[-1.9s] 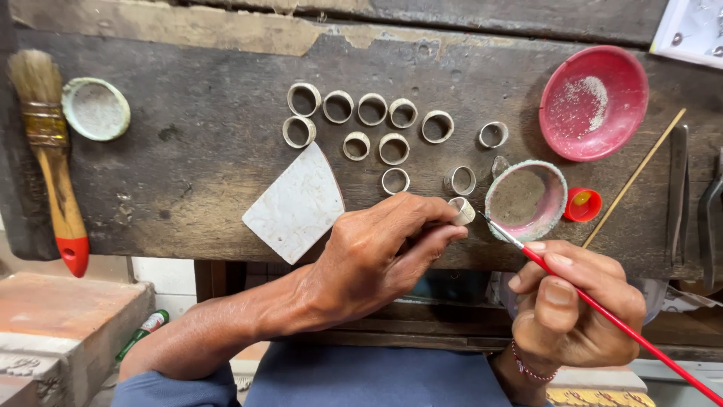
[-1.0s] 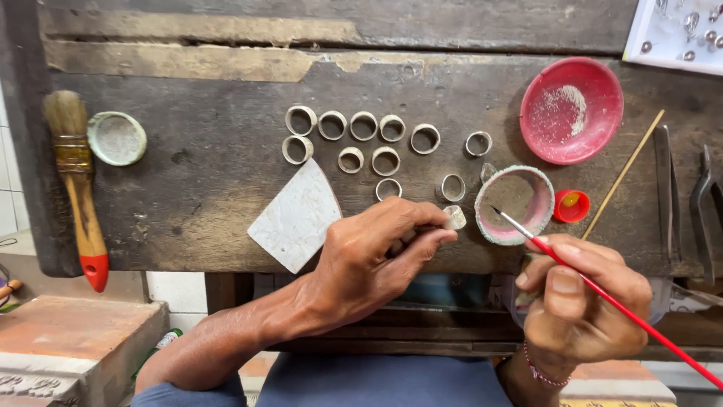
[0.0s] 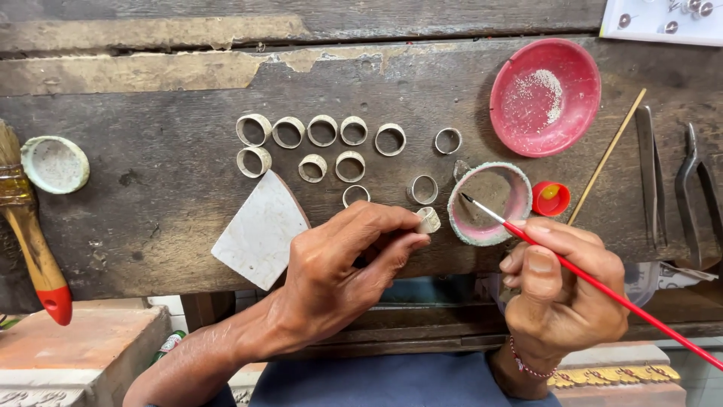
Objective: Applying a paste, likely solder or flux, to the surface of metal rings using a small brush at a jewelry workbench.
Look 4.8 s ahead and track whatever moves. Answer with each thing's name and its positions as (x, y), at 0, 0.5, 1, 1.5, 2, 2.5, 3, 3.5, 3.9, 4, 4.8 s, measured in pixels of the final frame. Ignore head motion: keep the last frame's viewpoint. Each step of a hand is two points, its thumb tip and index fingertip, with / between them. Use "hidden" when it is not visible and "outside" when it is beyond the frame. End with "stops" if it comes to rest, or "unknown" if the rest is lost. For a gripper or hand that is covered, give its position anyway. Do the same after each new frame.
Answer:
thin red paintbrush: (599, 286) (606, 291) (612, 282) (602, 276) (595, 274) (594, 299) (574, 324) (567, 320) stops
right hand: (543, 246)/(542, 236) (545, 252)/(545, 240) (558, 244)/(555, 234) (549, 236)/(541, 224) (542, 236)/(539, 225) (552, 275)/(551, 260) (521, 287)/(525, 276) (511, 282)/(514, 273) (513, 284)/(516, 275) (509, 283)/(513, 270) (511, 286)/(515, 275)

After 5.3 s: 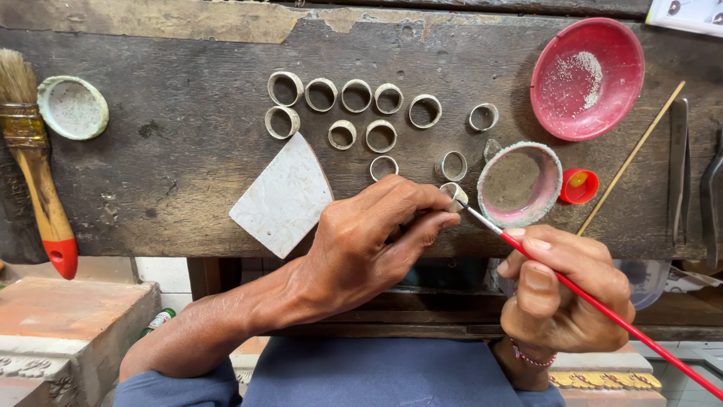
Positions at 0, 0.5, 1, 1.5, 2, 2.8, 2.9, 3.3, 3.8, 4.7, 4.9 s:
thin red paintbrush: (592, 302) (590, 302) (591, 302) (624, 274) (618, 269) (594, 307) (594, 306) (593, 305) stops
right hand: (540, 261)/(542, 253) (546, 266)/(547, 258) (543, 262)/(545, 257) (575, 230)/(575, 226) (567, 226)/(567, 216) (547, 263)/(547, 258) stops

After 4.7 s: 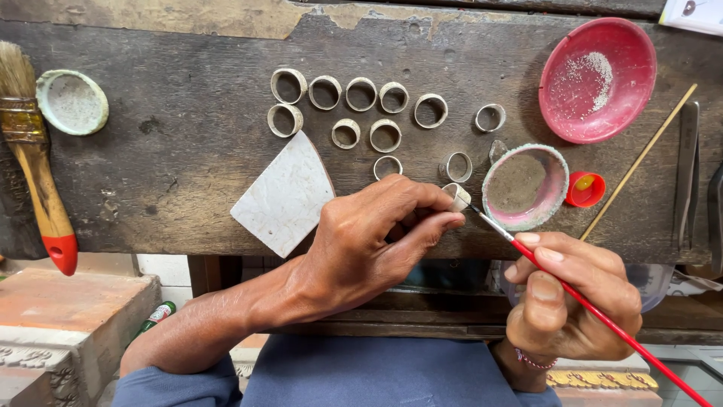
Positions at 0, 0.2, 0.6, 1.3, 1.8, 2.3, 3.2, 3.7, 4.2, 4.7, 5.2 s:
thin red paintbrush: (593, 310) (593, 309) (592, 310) (601, 312) (630, 282) (627, 288) (604, 310) (604, 310) (606, 312) (607, 311) (630, 311)
right hand: (552, 274)/(555, 265) (549, 270)/(554, 263) (548, 275)/(555, 266) (560, 273)/(563, 266) (575, 233)/(574, 220) (573, 244)/(576, 237) (550, 265)/(550, 258) (552, 266)/(552, 259) (554, 268)/(553, 261) (554, 269)/(553, 261) (571, 263)/(580, 249)

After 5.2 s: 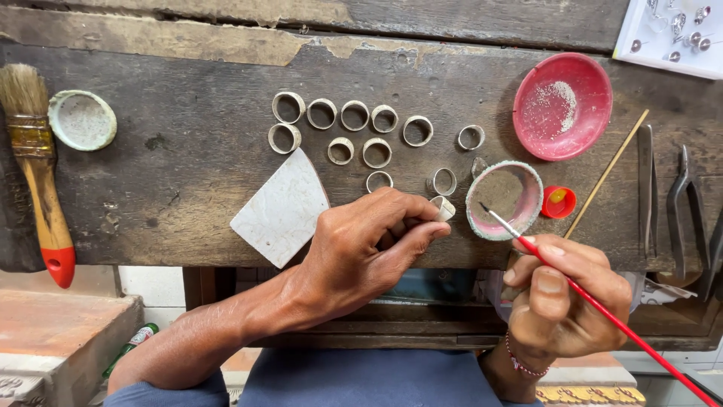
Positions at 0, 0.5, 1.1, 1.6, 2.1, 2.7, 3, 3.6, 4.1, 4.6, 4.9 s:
thin red paintbrush: (601, 310) (607, 299) (591, 292) (590, 286) (593, 292) (579, 312) stops
right hand: (548, 267)/(555, 255) (581, 263)/(584, 255) (557, 249)/(560, 247) (545, 244)/(548, 239) (547, 252)/(550, 244) (539, 276)/(540, 272) (536, 274)/(533, 266) stops

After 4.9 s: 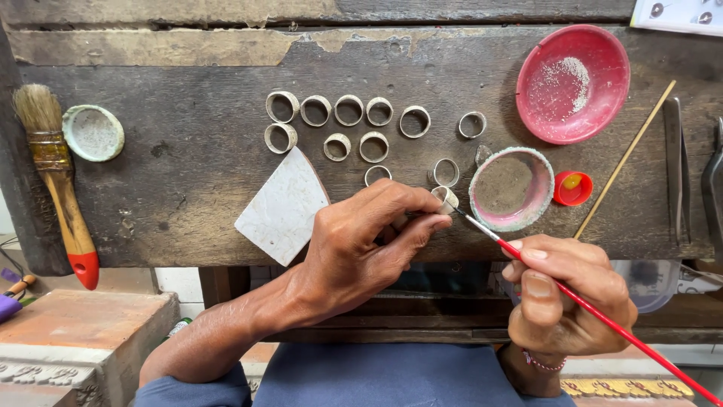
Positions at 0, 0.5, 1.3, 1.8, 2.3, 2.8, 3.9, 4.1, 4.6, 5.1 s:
thin red paintbrush: (586, 305) (584, 305) (594, 310) (625, 306) (669, 283) outside outside outside outside (710, 306)
metal tweezers: (677, 171) (677, 171) (677, 171) (677, 171) (677, 171) (677, 171) (682, 160) (685, 154) (655, 174) (658, 182)
right hand: (540, 268)/(540, 261) (538, 267)/(536, 259) (542, 269)/(540, 259) (587, 278)/(589, 269) (641, 254)/(642, 245) outside outside outside outside (676, 267)/(675, 237)

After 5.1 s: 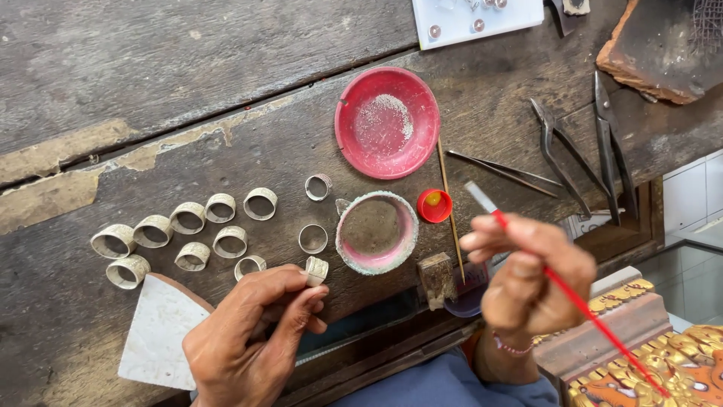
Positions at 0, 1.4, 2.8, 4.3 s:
thin red paintbrush: (565, 287) (459, 337) (453, 335) (452, 333)
right hand: (530, 260)/(524, 228) (415, 318)/(416, 301) stops

